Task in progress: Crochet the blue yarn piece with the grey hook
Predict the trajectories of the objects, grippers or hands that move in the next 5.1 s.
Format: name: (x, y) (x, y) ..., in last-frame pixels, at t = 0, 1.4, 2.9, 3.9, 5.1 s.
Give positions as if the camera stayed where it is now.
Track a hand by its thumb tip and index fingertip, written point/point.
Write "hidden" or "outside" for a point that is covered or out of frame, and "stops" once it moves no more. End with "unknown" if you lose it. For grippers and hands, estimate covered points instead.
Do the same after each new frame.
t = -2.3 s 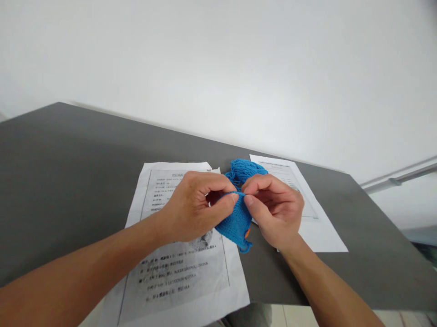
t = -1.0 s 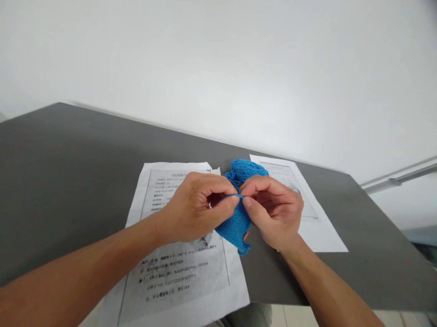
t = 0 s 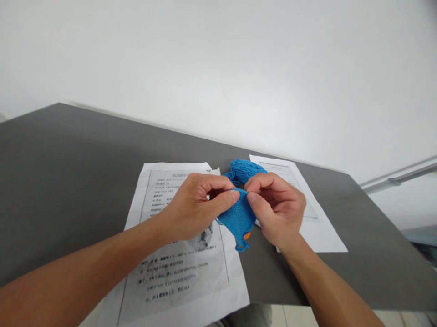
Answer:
left hand: (237, 194)/(222, 213) (234, 194)/(238, 202) stops

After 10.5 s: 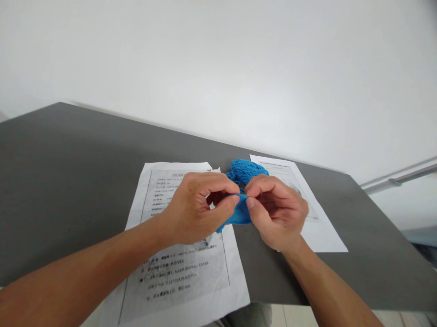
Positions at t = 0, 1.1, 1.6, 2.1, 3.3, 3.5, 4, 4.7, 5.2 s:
left hand: (233, 195)/(235, 207) (233, 197)/(237, 210) (234, 204)/(238, 212) (232, 194)/(234, 208) stops

